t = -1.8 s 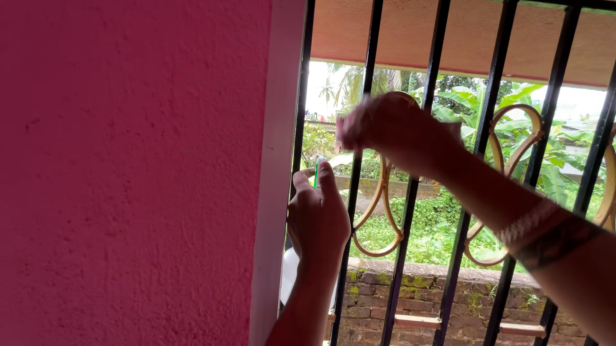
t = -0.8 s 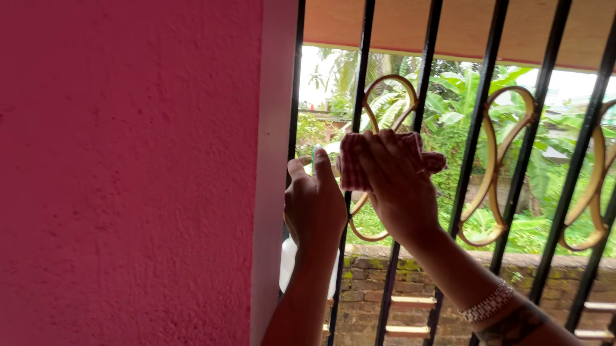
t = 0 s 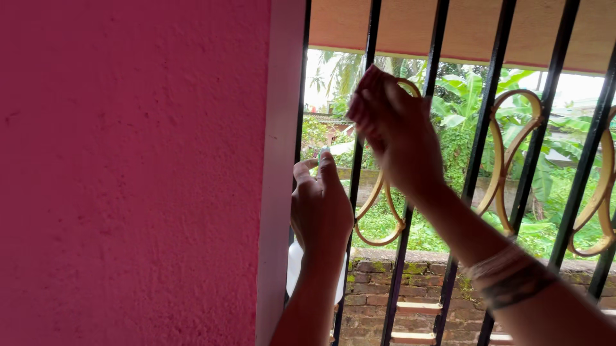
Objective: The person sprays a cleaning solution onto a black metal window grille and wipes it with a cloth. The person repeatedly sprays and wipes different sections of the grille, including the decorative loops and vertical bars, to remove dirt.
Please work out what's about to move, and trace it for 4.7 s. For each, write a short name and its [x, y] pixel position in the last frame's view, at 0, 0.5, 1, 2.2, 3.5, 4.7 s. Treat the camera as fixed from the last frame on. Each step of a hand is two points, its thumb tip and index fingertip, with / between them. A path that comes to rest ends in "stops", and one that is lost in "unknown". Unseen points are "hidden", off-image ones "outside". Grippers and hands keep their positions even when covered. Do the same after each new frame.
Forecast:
red and white checked cloth: [368, 104] [374, 162] [361, 196] [419, 165] [393, 222] [394, 239]
right hand: [359, 122]/[364, 84] [365, 185]/[359, 156] [348, 227]/[359, 196] [430, 125]/[436, 121] [394, 184]/[413, 166] [385, 216]/[398, 193]

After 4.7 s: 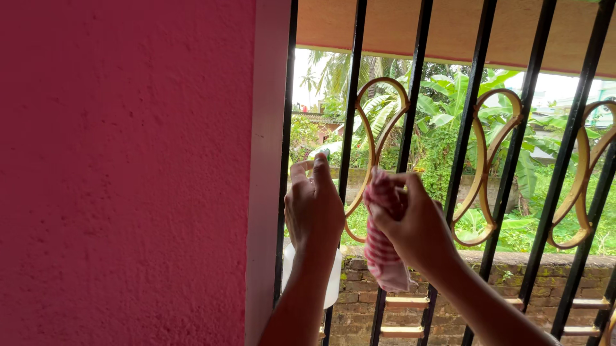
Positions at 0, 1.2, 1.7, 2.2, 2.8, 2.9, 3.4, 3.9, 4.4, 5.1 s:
red and white checked cloth: [385, 234] [353, 145] [387, 235] [361, 86] [356, 148] [352, 156] [393, 92] [367, 184] [370, 218] [358, 233]
left hand: [316, 151]/[313, 165] [311, 157]/[306, 166] [311, 158]/[307, 169] [319, 166]/[310, 171] [317, 169]/[309, 173] [317, 170]/[309, 176] [321, 166]/[313, 170] [324, 163]/[317, 171] stops
right hand: [376, 212]/[389, 188] [357, 158]/[353, 141] [358, 193]/[354, 184] [358, 112]/[370, 61] [355, 167]/[359, 131] [358, 179]/[359, 144] [394, 105]/[385, 95] [369, 198]/[365, 177] [370, 240]/[377, 218] [371, 259]/[366, 231]

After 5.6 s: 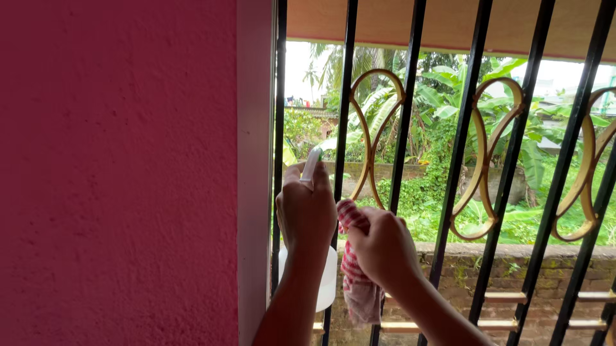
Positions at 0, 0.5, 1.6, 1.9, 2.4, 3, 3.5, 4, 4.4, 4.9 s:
white spray bottle with green nozzle: [308, 238] [304, 239] [307, 237] [307, 240] [305, 244] [312, 247] stops
red and white checked cloth: [358, 264] [360, 232] [403, 138] [355, 148] [382, 217] [425, 83] [361, 106] [362, 101] [376, 45] [379, 88]
left hand: [318, 163]/[310, 167] [313, 163]/[307, 168] [317, 162]/[310, 166] [316, 163]/[308, 167] [316, 169]/[309, 172] [318, 170]/[315, 171] [320, 169]/[310, 169] [324, 174]/[320, 174] [330, 175]/[323, 173] [328, 176]/[313, 171]
right hand: [357, 230]/[356, 234] [381, 235]/[378, 231] [411, 127]/[417, 116] [352, 158]/[355, 111] [349, 244]/[343, 206] [429, 78]/[426, 82] [352, 118]/[353, 112] [364, 115]/[363, 121] [365, 55]/[374, 70] [335, 43]/[369, 86]

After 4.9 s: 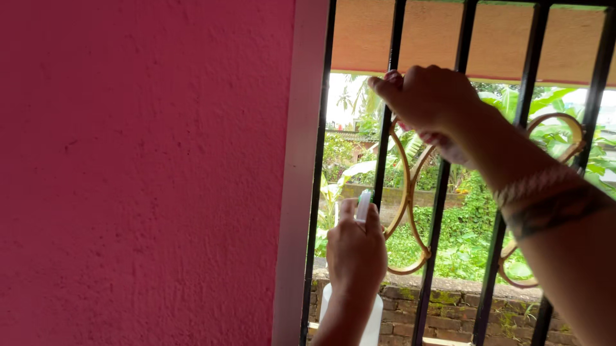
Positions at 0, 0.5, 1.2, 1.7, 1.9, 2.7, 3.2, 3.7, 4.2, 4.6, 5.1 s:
red and white checked cloth: [422, 125] [405, 106] [418, 121] [396, 110] [395, 114] [413, 139] [381, 136] [475, 125] [423, 81] [407, 88] [499, 131]
right hand: [379, 84]/[411, 123] [380, 97]/[401, 112] [374, 91]/[407, 124] [378, 107]/[399, 116] [379, 113]/[399, 113] [407, 149]/[425, 136] [408, 101]/[403, 127] [482, 66]/[463, 76] [420, 88]/[450, 60] [419, 116]/[435, 70] [492, 79]/[519, 62]

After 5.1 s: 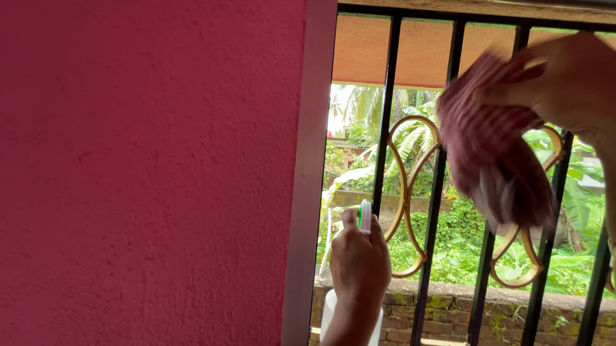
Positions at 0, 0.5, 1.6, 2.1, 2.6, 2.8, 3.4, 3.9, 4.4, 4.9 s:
red and white checked cloth: [493, 139] [458, 162] [409, 162] [412, 168] [425, 172] [418, 163] [419, 171] [412, 164] [404, 153] [417, 163]
right hand: [487, 91]/[511, 75] [440, 87]/[452, 88] [403, 121]/[417, 112] [399, 134]/[415, 113] [410, 137]/[406, 110] [428, 125]/[427, 116] [402, 140]/[408, 116] [408, 131]/[403, 105] [418, 122]/[423, 115] [407, 134]/[427, 115]

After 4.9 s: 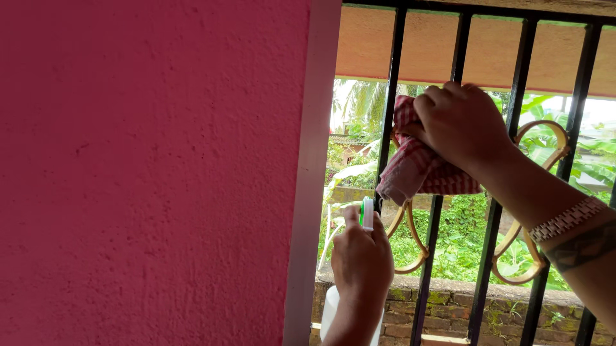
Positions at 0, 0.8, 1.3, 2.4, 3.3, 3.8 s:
red and white checked cloth: [420, 159] [414, 158] [410, 164] [406, 163] [407, 159] [415, 166]
right hand: [411, 129]/[430, 110] [416, 126]/[440, 115] [400, 125]/[402, 117] [401, 127]/[407, 120] [403, 120]/[402, 113] [425, 118]/[425, 109]

